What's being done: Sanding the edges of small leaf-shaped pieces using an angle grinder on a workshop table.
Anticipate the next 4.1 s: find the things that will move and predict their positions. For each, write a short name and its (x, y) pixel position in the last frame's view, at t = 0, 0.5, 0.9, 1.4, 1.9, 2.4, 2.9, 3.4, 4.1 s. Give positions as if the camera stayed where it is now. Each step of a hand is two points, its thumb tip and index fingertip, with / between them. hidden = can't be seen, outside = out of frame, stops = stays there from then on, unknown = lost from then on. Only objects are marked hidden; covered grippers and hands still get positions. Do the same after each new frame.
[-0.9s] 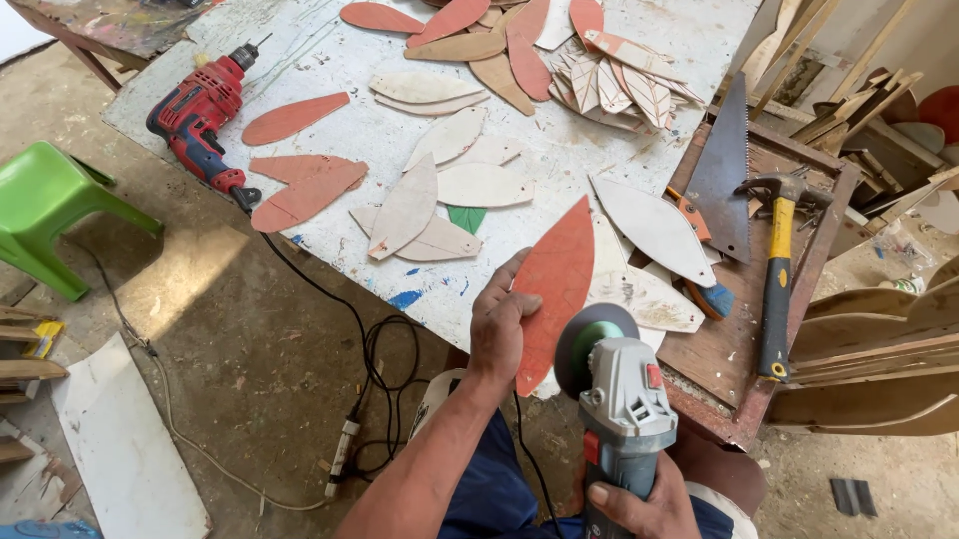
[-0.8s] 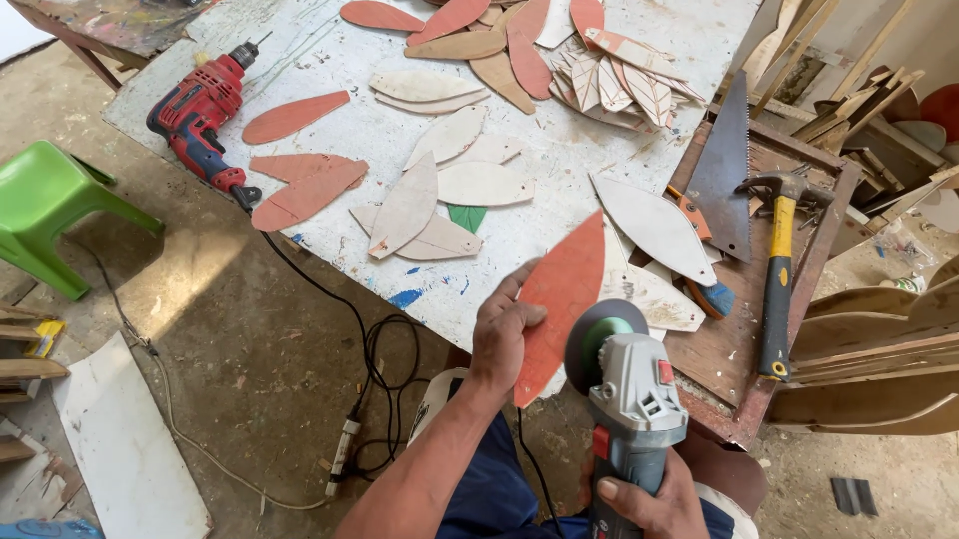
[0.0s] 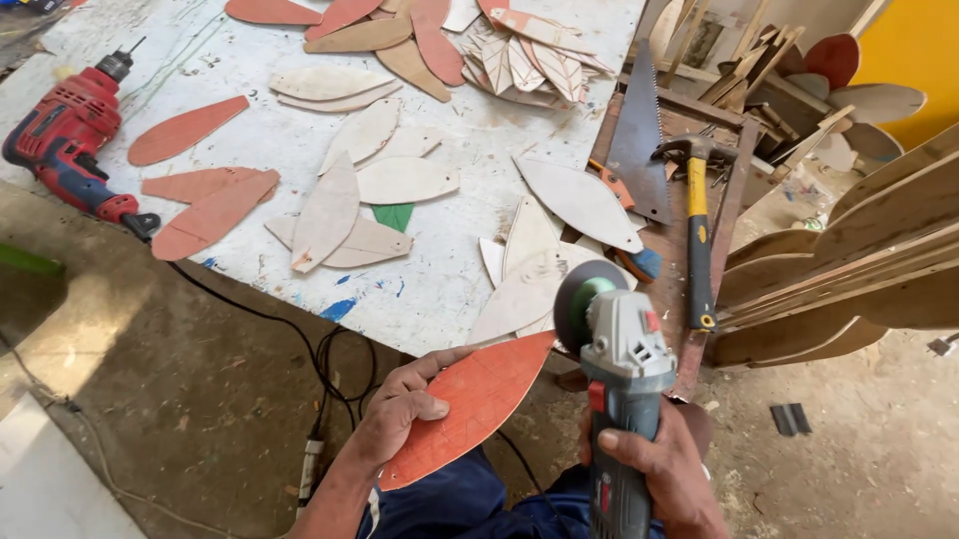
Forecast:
red and tan leaf-shaped wooden piece: (469, 404) (460, 307) (467, 333) (460, 416) (469, 328) (498, 311) (475, 415) (470, 352) (473, 299)
gray angle grinder: (620, 362) (583, 400) (564, 399) (614, 364) (561, 404) (534, 420) (617, 364) (641, 372) (561, 405)
left hand: (440, 408)/(478, 360) (437, 302)/(439, 270) (445, 324)/(453, 288) (443, 398)/(462, 366) (451, 304)/(498, 310) (476, 313)/(508, 324) (497, 398)/(523, 378) (444, 331)/(512, 318) (447, 289)/(441, 240)
right hand: (603, 440)/(590, 401) (557, 498)/(554, 464) (546, 487)/(546, 429) (596, 444)/(586, 407) (536, 516)/(534, 470) (520, 515)/(527, 448) (592, 449)/(586, 401) (611, 431)/(611, 400) (534, 493)/(530, 464)

